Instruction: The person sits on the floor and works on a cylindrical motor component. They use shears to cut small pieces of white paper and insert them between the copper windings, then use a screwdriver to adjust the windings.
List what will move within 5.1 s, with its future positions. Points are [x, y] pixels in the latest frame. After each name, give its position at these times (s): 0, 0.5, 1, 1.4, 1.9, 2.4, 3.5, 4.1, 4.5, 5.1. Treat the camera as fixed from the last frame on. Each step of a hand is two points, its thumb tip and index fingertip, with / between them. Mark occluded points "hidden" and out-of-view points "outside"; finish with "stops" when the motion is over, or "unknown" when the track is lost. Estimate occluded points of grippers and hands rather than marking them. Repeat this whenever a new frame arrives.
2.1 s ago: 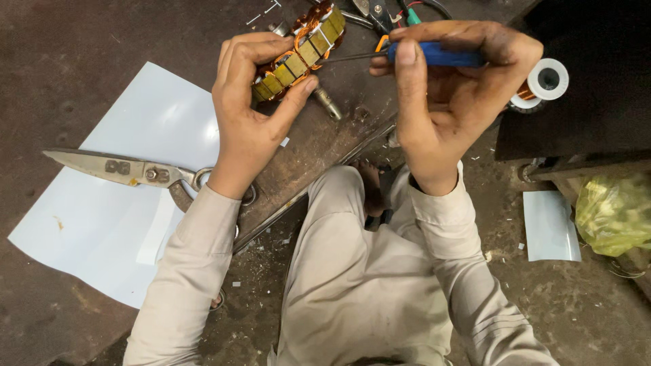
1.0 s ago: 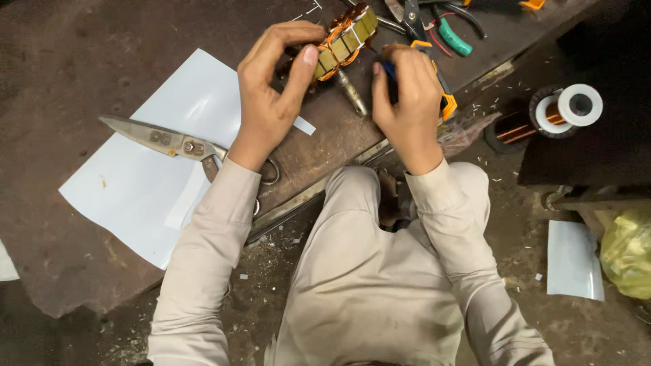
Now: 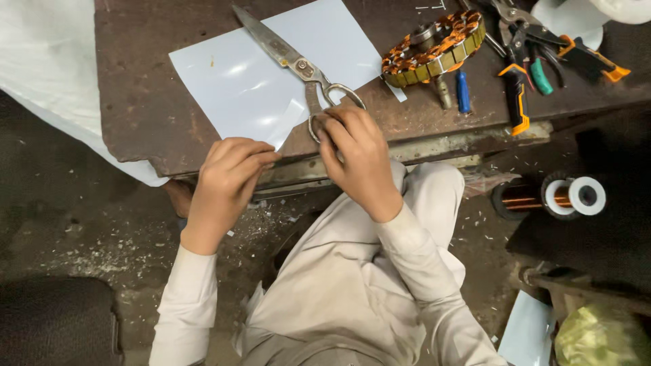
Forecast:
large metal shears: [304, 68] [351, 107] [315, 177] [305, 177] [309, 184] [313, 181] [358, 82] stops
narrow white paper strip: [286, 123] [282, 109] [278, 101] [286, 117] [298, 126] [326, 93] stops
small white paper piece: hidden hidden hidden hidden hidden [284, 131] [332, 177] [315, 179] stops
left hand: [264, 166]/[272, 154] [277, 141]/[277, 134] [274, 109]/[264, 97] [288, 127]/[278, 116] [288, 138]/[278, 125] [282, 143]/[271, 129] [317, 182]/[314, 173] [301, 185]/[300, 178] [304, 179]/[302, 173] [309, 175]/[307, 170]
right hand: [327, 138]/[323, 117] [374, 172]/[383, 143] [306, 228]/[315, 198] [303, 212]/[310, 204] [301, 214]/[304, 207] [307, 218]/[318, 209] [347, 183]/[352, 174] [326, 185]/[324, 179] [329, 186]/[329, 178] [331, 185]/[330, 178]

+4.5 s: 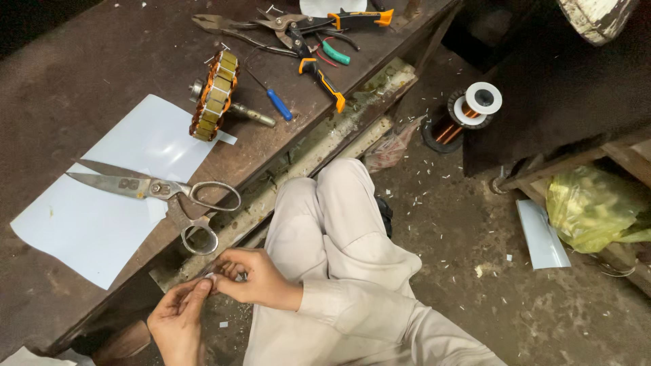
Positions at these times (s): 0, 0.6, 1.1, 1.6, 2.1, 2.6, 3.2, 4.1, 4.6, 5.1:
small white paper piece: [211, 277] [214, 276] [216, 277] [212, 274] [211, 272] [219, 269] [221, 272] [221, 270] [255, 164] [225, 113]
left hand: [204, 284]/[201, 278] [208, 276]/[206, 271] [207, 283]/[206, 273] [208, 273]/[206, 267] [212, 280]/[203, 265] [218, 278]/[211, 265] [215, 278]/[212, 272] [216, 276]/[215, 273] [280, 317]/[258, 297] [294, 282]/[284, 242]
right hand: [214, 282]/[213, 274] [219, 279]/[216, 272] [222, 277]/[219, 270] [215, 278]/[214, 271] [218, 276]/[215, 267] [219, 271]/[221, 263] [226, 276]/[222, 268] [229, 272]/[223, 267] [259, 173]/[266, 163] [232, 118]/[232, 100]

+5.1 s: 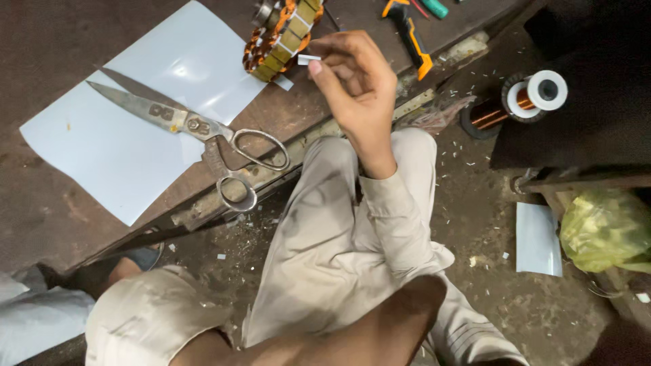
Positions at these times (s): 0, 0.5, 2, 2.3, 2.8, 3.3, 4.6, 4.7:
motor stator with copper windings: [284, 37] [291, 21] [297, 29] [295, 30] [297, 30] [301, 30] [300, 31] [300, 36]
small white paper piece: [308, 60] [317, 53] [289, 38] [290, 40] [291, 39] [296, 38] [291, 41] [295, 53]
left hand: [399, 304]/[402, 259] [291, 88]/[276, 14] [288, 56]/[279, 11] [284, 54]/[275, 12] [283, 56]/[277, 9] [288, 55]/[278, 13] [301, 66]/[274, 13] [304, 69]/[273, 16]
right hand: [315, 68]/[321, 46] [331, 61]/[334, 46] [298, 50]/[299, 44] [301, 56]/[299, 51] [305, 65]/[294, 47] [294, 47]/[301, 50] [303, 50]/[303, 22] [292, 77]/outside

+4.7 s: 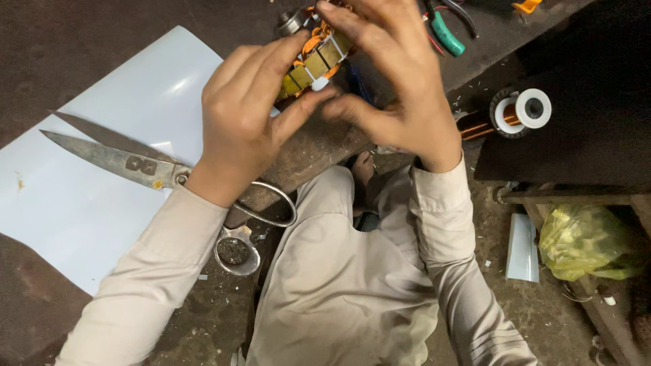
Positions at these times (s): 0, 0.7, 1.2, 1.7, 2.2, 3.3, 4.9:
motor stator with copper windings: [317, 56] [309, 63] [306, 63] [302, 69] [292, 62] [270, 73] [269, 59]
small white paper piece: [319, 82] [310, 82] [307, 81] [305, 88] [304, 102] hidden hidden
left hand: [326, 98]/[299, 40] [323, 93]/[298, 43] [322, 92]/[299, 45] [319, 101]/[296, 49] [317, 120]/[285, 67] [259, 92]/[240, 71] [257, 95]/[245, 81]
right hand: [321, 115]/[337, 16] [310, 116]/[317, 32] [309, 117]/[315, 35] [310, 126]/[311, 43] [311, 138]/[311, 54] [291, 103]/[282, 69] [359, 74]/[358, 62]

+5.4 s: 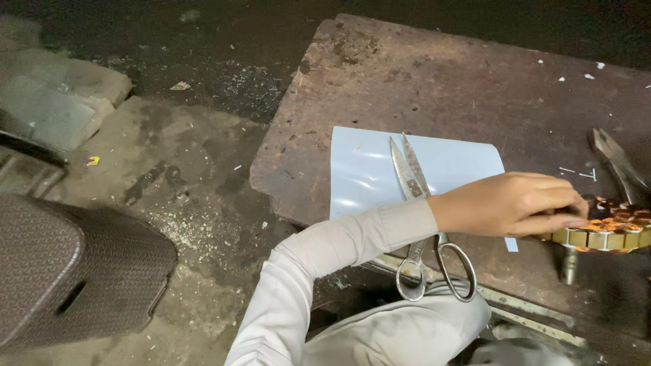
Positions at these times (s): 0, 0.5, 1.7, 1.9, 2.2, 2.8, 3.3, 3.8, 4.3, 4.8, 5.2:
motor stator with copper windings: [600, 229] [618, 250] [645, 271] outside [647, 264] [637, 265] [641, 264] [642, 264] [640, 267] [642, 262] [628, 261]
blue-handled screwdriver: hidden hidden outside outside outside outside outside outside outside [643, 364] outside
small white paper piece: hidden hidden [635, 283] [644, 281] outside hidden hidden hidden hidden hidden hidden
left hand: [567, 231]/[577, 218] [591, 250]/[585, 235] [616, 299]/[641, 260] [612, 289]/[644, 259] [613, 281]/outside [614, 279]/outside [638, 290]/outside [644, 295]/outside [640, 295]/outside [639, 286]/outside [623, 286]/outside

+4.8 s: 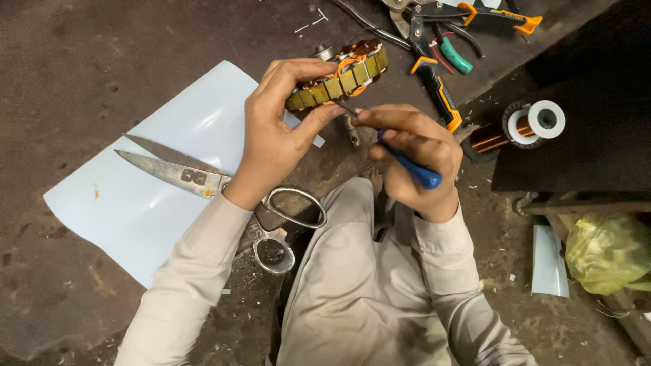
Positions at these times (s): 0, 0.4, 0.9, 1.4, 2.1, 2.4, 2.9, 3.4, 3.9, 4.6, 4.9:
motor stator with copper windings: [337, 78] [330, 87] [332, 82] [333, 94] stops
blue-handled screwdriver: [392, 149] [403, 152] [360, 145] [323, 139] stops
large metal shears: [224, 185] [224, 185] [224, 185] [224, 185] [242, 224] [268, 201] [261, 239] [251, 266] [251, 272] [247, 267] [236, 195]
narrow white paper strip: [220, 191] [220, 191] [220, 191] [220, 191] [220, 191] [227, 205] [174, 208] [182, 243] [187, 270] [149, 305] [149, 305]
small white paper piece: hidden hidden hidden hidden hidden hidden hidden hidden [163, 318] [172, 311] [156, 342]
left hand: [338, 108]/[328, 70] [333, 118]/[324, 78] [309, 97]/[318, 72] [232, 87]/[223, 88] [258, 303]/[241, 284] [242, 309]/[236, 304] [167, 298]/[145, 283] [167, 315]/[145, 302] [171, 325]/[149, 312] [171, 324]/[157, 314] [164, 354]/[153, 345]
right hand: [374, 136]/[403, 134] [379, 149]/[401, 140] [300, 160]/[301, 141] outside [275, 296]/[262, 277] [304, 268]/[321, 239] [284, 290]/[284, 272] [267, 317]/[267, 303] [261, 318]/[269, 306] [262, 320]/[275, 305] [272, 278]/[278, 247]

